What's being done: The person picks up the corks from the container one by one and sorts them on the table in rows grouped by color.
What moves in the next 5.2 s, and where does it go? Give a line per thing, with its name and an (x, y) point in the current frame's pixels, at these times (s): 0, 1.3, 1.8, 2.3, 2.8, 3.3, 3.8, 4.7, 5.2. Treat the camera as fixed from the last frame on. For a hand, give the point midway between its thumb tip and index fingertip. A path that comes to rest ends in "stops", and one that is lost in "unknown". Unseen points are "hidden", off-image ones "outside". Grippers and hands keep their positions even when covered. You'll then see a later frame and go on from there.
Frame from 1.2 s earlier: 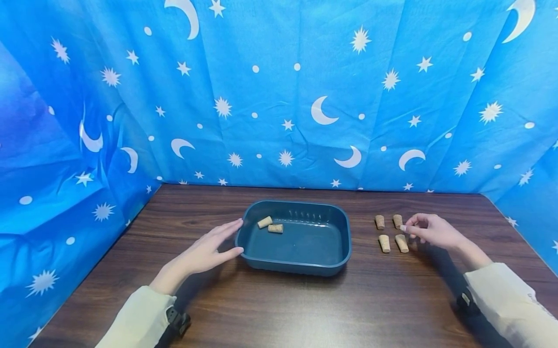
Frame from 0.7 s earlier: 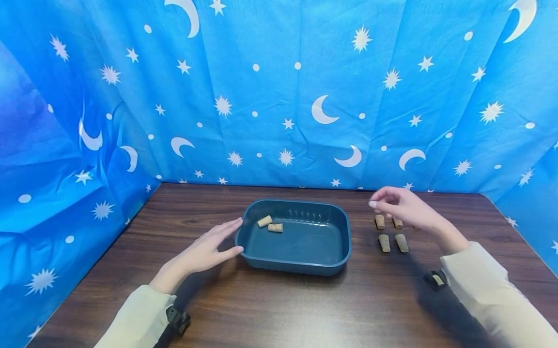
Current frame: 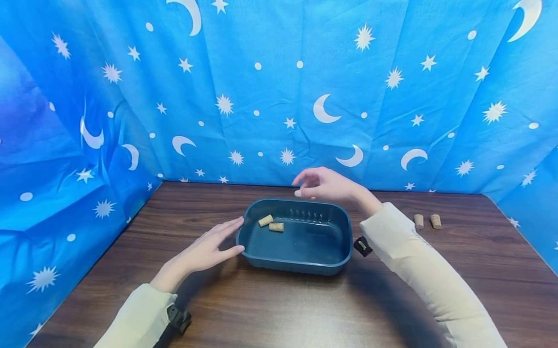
tan cork stopper: (276, 227) (276, 227) (276, 228) (277, 226) (277, 207) (291, 193) (320, 194) (376, 209) (408, 223)
right hand: (283, 190) (264, 222) (263, 226) (263, 225) (264, 208) (279, 194) (308, 194) (356, 201) (392, 215)

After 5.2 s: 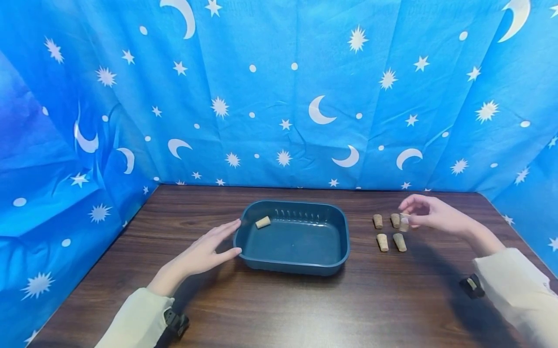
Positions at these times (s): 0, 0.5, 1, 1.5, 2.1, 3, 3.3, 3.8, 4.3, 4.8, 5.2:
tan cork stopper: (404, 222) (427, 240) (426, 242) (422, 243) stops
right hand: (388, 214) (407, 232) (406, 234) (403, 235) (402, 235) (384, 200) (346, 194) (290, 190) (266, 194) (255, 208) (253, 217)

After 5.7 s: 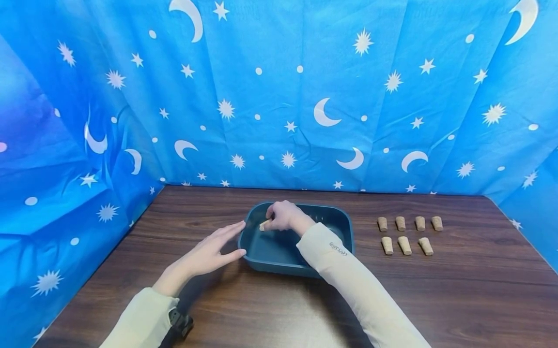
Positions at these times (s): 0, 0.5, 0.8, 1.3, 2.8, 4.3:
tan cork stopper: (266, 225) (264, 237) (264, 237) (266, 237) (265, 240) (294, 206)
right hand: (254, 223) (252, 232) (254, 235) (256, 235) (253, 235) (279, 205)

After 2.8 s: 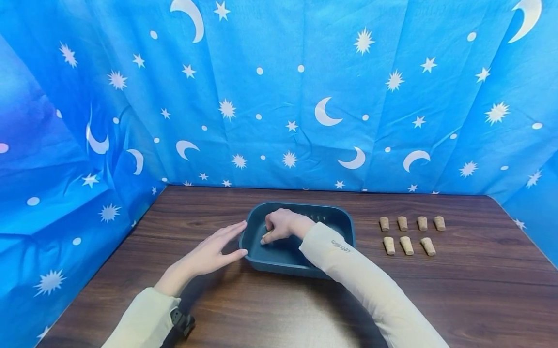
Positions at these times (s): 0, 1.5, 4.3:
tan cork stopper: (266, 240) (295, 206) (451, 247)
right hand: (254, 235) (280, 205) (435, 242)

